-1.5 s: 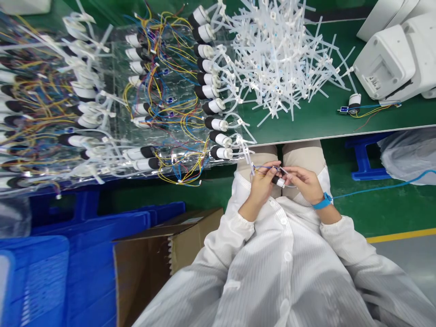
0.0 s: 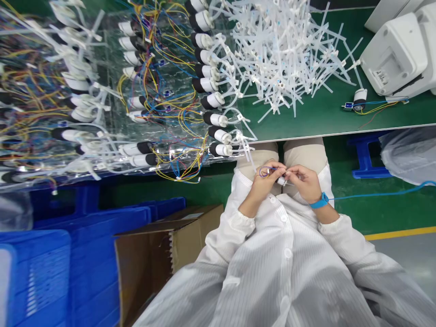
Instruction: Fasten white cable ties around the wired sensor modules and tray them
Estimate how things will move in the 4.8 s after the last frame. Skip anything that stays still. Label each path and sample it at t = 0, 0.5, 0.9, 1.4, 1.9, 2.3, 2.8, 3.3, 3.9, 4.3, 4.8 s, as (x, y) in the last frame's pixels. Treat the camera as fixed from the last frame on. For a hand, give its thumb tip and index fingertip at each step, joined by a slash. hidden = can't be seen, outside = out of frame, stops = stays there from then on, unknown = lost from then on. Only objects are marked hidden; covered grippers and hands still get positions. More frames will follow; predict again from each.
right hand: (286, 174)/(285, 175) (286, 172)/(284, 172) (289, 171)/(288, 170) (289, 172)/(288, 172) (289, 172)/(287, 173) (290, 173)/(287, 172) (289, 173)/(286, 173) (287, 171)/(284, 173) (291, 171)/(289, 172) (291, 172)/(288, 174) (296, 169)/(289, 169)

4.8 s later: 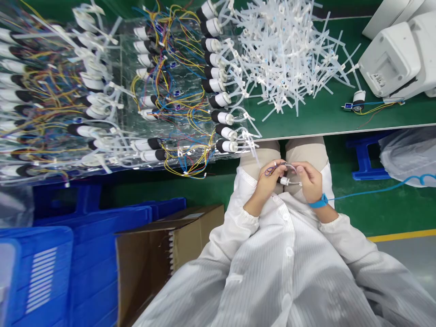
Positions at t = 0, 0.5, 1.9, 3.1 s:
black and white wired module with ties: (283, 181) (295, 181) (284, 165) (141, 108)
left hand: (287, 165)/(286, 165) (290, 160)/(290, 164) (268, 180)/(270, 158) (246, 180)/(252, 171)
right hand: (298, 166)/(292, 167) (314, 184)/(313, 176) (272, 163)/(274, 153) (150, 119)/(139, 105)

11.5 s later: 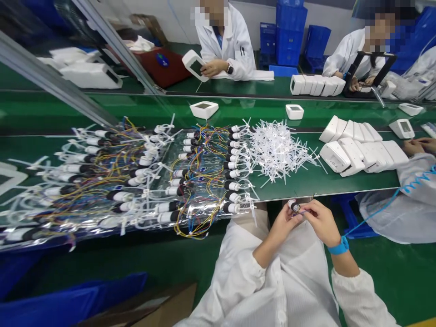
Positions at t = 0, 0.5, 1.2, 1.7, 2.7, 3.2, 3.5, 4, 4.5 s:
black and white wired module: (294, 206) (281, 218) (281, 223) (287, 229) (291, 220) (298, 222) (295, 222) (292, 222) (290, 224)
left hand: (302, 216)/(298, 201) (279, 215)/(280, 211) (284, 225)/(282, 220) (295, 230)/(294, 228) (291, 226)/(291, 204) (293, 222)/(292, 202) (265, 184)/(270, 182) (270, 179)/(268, 174) (269, 185)/(268, 183)
right hand: (302, 210)/(299, 212) (295, 222)/(289, 221) (300, 223)/(293, 220) (296, 225)/(289, 221) (288, 220)/(281, 221) (299, 218)/(291, 219) (296, 217)/(288, 218) (294, 219)/(287, 219) (291, 222)/(285, 220)

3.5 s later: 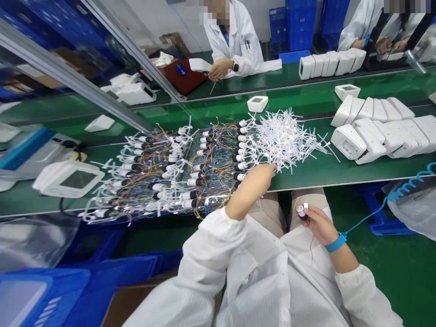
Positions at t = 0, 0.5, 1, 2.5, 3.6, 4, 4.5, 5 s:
black and white wired module: (302, 212) (300, 212) (297, 214) (308, 211) (294, 225) (292, 229) stops
white cable tie piece: hidden hidden hidden (293, 212) (267, 220) (265, 225) (268, 230) (266, 232)
left hand: (270, 173)/(275, 172) (276, 169)/(275, 165) (275, 175)/(275, 173) (286, 214)/(290, 206) (288, 222)/(277, 224) (287, 227)/(274, 230) (289, 229)/(277, 234) (287, 230)/(274, 237)
right hand: (303, 207)/(296, 208) (300, 208)/(295, 209) (297, 211)/(292, 209) (295, 216)/(298, 211) (290, 230)/(288, 220) (288, 234)/(286, 224) stops

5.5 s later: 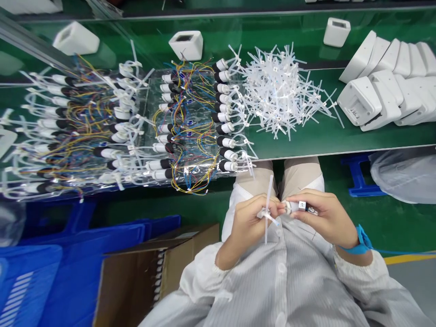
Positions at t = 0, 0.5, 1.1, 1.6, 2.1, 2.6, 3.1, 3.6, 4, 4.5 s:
black and white wired module: (292, 207) (292, 197) (290, 199) (287, 196) (289, 195) (278, 206) (263, 207) (267, 208) stops
white cable tie piece: (266, 213) (267, 204) (269, 200) (263, 197) (271, 192) (258, 208) hidden hidden hidden hidden
left hand: (284, 210)/(276, 221) (286, 202)/(276, 209) (284, 198)/(275, 207) (283, 196)/(268, 203) (281, 197)/(277, 192) (258, 192)/(262, 190) (258, 204)/(264, 203) (266, 205)/(269, 206) (268, 206)/(269, 209) (269, 208)/(270, 210)
right hand: (288, 214)/(283, 205) (289, 205)/(285, 194) (287, 203)/(284, 196) (286, 188)/(286, 202) (289, 188)/(285, 197) (275, 208)/(272, 206) (269, 210)/(263, 204) (268, 212)/(259, 198) (269, 213)/(259, 201) (270, 213)/(259, 209)

